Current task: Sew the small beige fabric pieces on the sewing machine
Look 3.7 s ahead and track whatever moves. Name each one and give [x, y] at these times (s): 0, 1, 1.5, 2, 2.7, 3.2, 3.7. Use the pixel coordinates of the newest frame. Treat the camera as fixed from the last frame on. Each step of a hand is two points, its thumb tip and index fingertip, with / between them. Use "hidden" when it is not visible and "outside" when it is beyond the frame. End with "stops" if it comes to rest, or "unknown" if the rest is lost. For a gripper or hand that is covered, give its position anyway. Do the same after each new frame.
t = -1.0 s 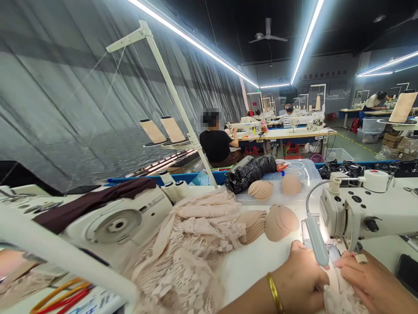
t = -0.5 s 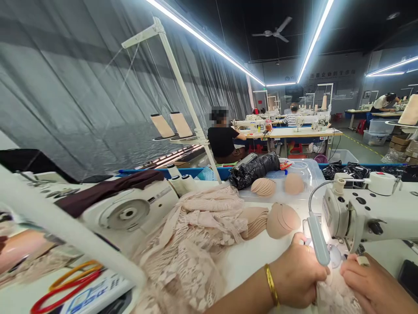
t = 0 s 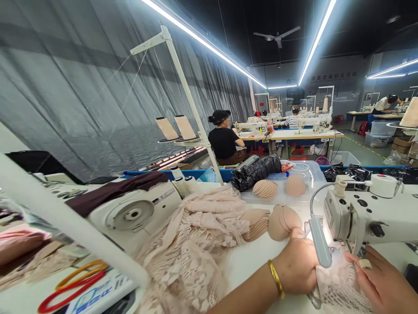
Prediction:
beige lace bra cup piece: [340, 281] [330, 275] [323, 271] [333, 270] [330, 271] [326, 274] [321, 274]

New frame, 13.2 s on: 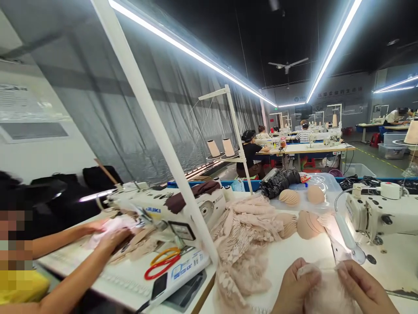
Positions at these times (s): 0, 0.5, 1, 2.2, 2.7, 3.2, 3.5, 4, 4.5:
sheer beige mesh fabric piece: [325, 288] [317, 271] [324, 265] [327, 245] [333, 263] [341, 275] [342, 276] [339, 269] [342, 266]
left hand: [317, 279]/[309, 280] [290, 225]/[288, 218] [306, 240]/[311, 240] [315, 252]/[316, 255] [342, 280]/[334, 275] [346, 274]/[341, 276] [348, 274]/[346, 277] [348, 275]/[348, 273] [347, 262]/[342, 260]

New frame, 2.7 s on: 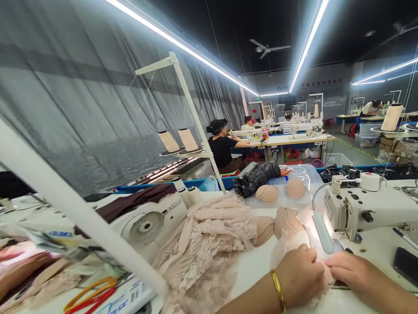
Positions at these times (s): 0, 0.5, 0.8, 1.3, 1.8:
sheer beige mesh fabric piece: [313, 262] [322, 273] [323, 275] [319, 267] [322, 263]
left hand: [322, 283]/[314, 280] [326, 278]/[322, 282] [328, 279]/[326, 282] [329, 278]/[329, 277] [328, 262]/[322, 260]
right hand: [337, 271]/[327, 280] [349, 282]/[338, 291] [350, 283]/[338, 291] [349, 277]/[335, 278] [345, 262]/[330, 257]

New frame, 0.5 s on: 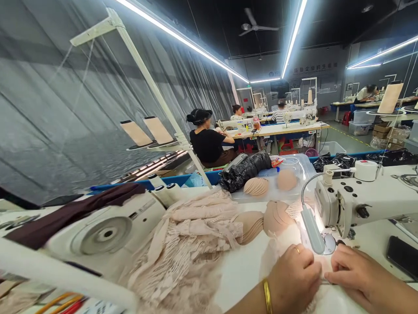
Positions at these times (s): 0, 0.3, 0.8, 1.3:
sheer beige mesh fabric piece: [313, 266] [315, 268] [311, 259] [314, 254]
left hand: [317, 275]/[312, 280] [319, 276]/[317, 279] [320, 275]/[320, 273] [319, 257]/[313, 255]
right hand: [341, 277]/[330, 286] [342, 278]/[329, 287] [340, 271]/[326, 273] [337, 256]/[321, 250]

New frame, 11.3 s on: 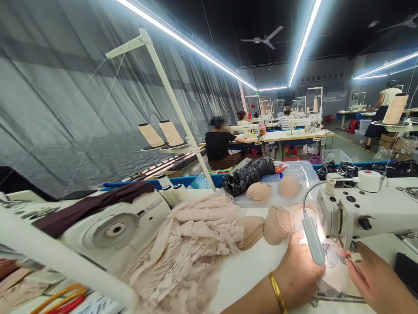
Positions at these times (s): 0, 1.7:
sheer beige mesh fabric piece: [329, 266] [300, 232]
left hand: [314, 273]/[319, 271] [293, 221]/[294, 224]

